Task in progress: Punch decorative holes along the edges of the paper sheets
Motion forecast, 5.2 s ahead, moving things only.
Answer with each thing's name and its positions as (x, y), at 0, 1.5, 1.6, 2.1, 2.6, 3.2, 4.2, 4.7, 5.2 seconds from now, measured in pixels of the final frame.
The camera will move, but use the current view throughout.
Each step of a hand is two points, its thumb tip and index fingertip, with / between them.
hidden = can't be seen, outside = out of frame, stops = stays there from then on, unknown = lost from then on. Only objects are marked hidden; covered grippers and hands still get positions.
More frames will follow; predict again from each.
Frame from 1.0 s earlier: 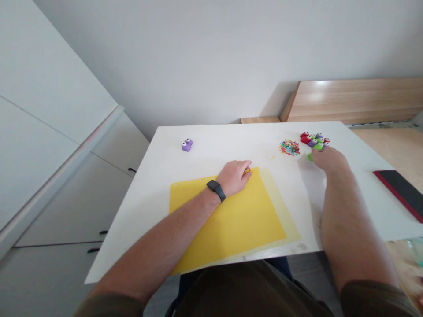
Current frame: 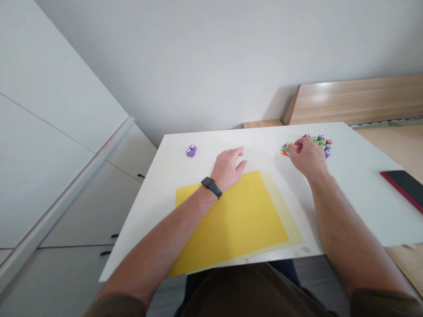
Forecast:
yellow paper sheet: (228, 220) (228, 220) (228, 220) (228, 225) (224, 229) (240, 227) (239, 243) stops
purple craft punch: (190, 152) (249, 164) (254, 161) (257, 159) (258, 159) (261, 157) (249, 171) stops
left hand: (244, 162)/(245, 151) (250, 172)/(246, 163) (249, 174)/(243, 158) (238, 176)/(238, 178) (231, 176)/(229, 179) (232, 173)/(229, 174) (239, 179)/(239, 182) stops
right hand: (290, 147)/(295, 147) (251, 168)/(249, 170) (253, 165)/(251, 166) (256, 163)/(254, 161) (259, 163)/(255, 160) (259, 158)/(257, 159) (248, 175)/(247, 173) (248, 174)/(245, 166) (249, 174)/(242, 168)

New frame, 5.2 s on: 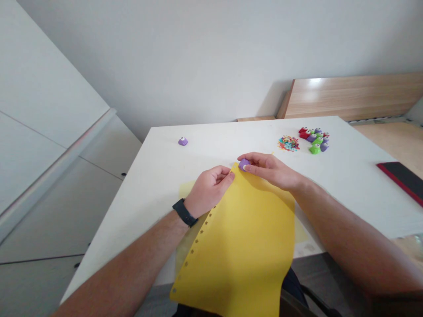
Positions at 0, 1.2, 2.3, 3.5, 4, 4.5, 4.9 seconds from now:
purple craft punch: (244, 165) (243, 168) (243, 169) (243, 169) (240, 173) stops
left hand: (238, 175)/(238, 177) (238, 177)/(239, 177) (237, 177)/(239, 178) (239, 177)/(238, 178) (245, 184)/(239, 176) stops
right hand: (246, 167)/(238, 162) (242, 174)/(236, 169) (241, 176)/(237, 170) (241, 176)/(238, 172) (242, 181)/(235, 176) stops

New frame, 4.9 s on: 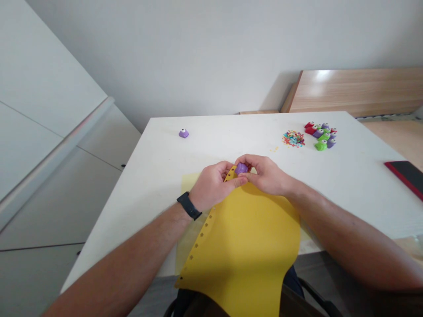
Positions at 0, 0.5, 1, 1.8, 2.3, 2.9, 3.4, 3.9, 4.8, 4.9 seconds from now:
yellow paper sheet: (242, 242) (242, 242) (241, 242) (241, 238) (239, 236) (237, 233) (238, 222) (236, 221) (238, 210) (238, 209)
purple craft punch: (242, 168) (242, 168) (241, 168) (242, 166) (245, 164) (241, 161) (237, 152) (233, 149) (231, 143) (231, 144)
left hand: (248, 182)/(240, 174) (247, 180)/(240, 173) (247, 177)/(240, 172) (245, 181)/(240, 166) (239, 170)/(237, 166) (234, 166)/(233, 160) (230, 155)/(227, 151) (227, 153)/(225, 150) (226, 147)/(224, 145) (226, 147)/(223, 144)
right hand: (244, 177)/(237, 172) (243, 176)/(237, 172) (245, 175)/(236, 171) (241, 174)/(237, 167) (243, 172)/(238, 166) (240, 168)/(235, 163) (235, 157)/(231, 152) (232, 155)/(228, 151) (230, 149)/(226, 145) (230, 149)/(226, 145)

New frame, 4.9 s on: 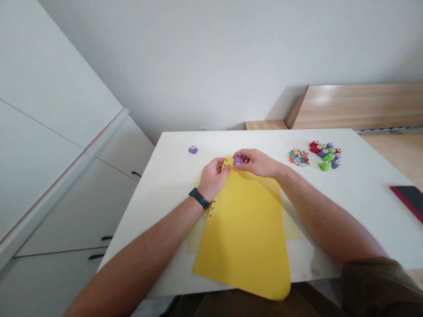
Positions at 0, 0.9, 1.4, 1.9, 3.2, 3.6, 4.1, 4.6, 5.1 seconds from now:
left hand: (233, 165)/(231, 161) (235, 167)/(231, 163) (239, 171)/(233, 164) (242, 173)/(237, 165) (231, 165)/(228, 166) stops

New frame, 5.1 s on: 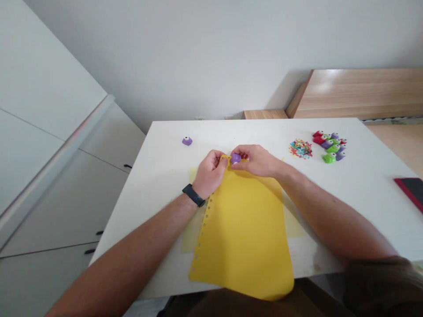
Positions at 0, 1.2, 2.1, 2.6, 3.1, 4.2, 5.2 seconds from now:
left hand: (228, 158)/(226, 159) (239, 169)/(233, 156) (239, 169)/(233, 159) (239, 167)/(233, 156) (229, 157)/(229, 159) (230, 157)/(229, 159) (241, 171)/(233, 157)

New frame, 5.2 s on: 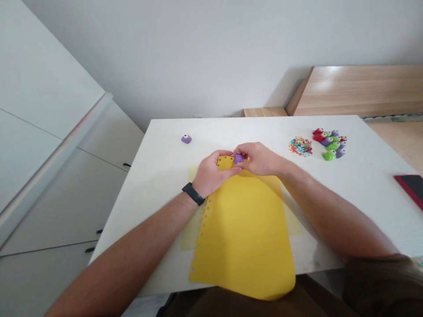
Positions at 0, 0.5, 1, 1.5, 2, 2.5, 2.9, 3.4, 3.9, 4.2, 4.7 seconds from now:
left hand: (241, 169)/(233, 155) (242, 168)/(236, 155) (241, 168)/(235, 156) (240, 167)/(234, 157) (237, 163)/(233, 156) (230, 160)/(231, 155) (229, 160)/(230, 155) (231, 160)/(231, 153) (241, 166)/(235, 153) (243, 170)/(236, 152) (242, 172)/(237, 154)

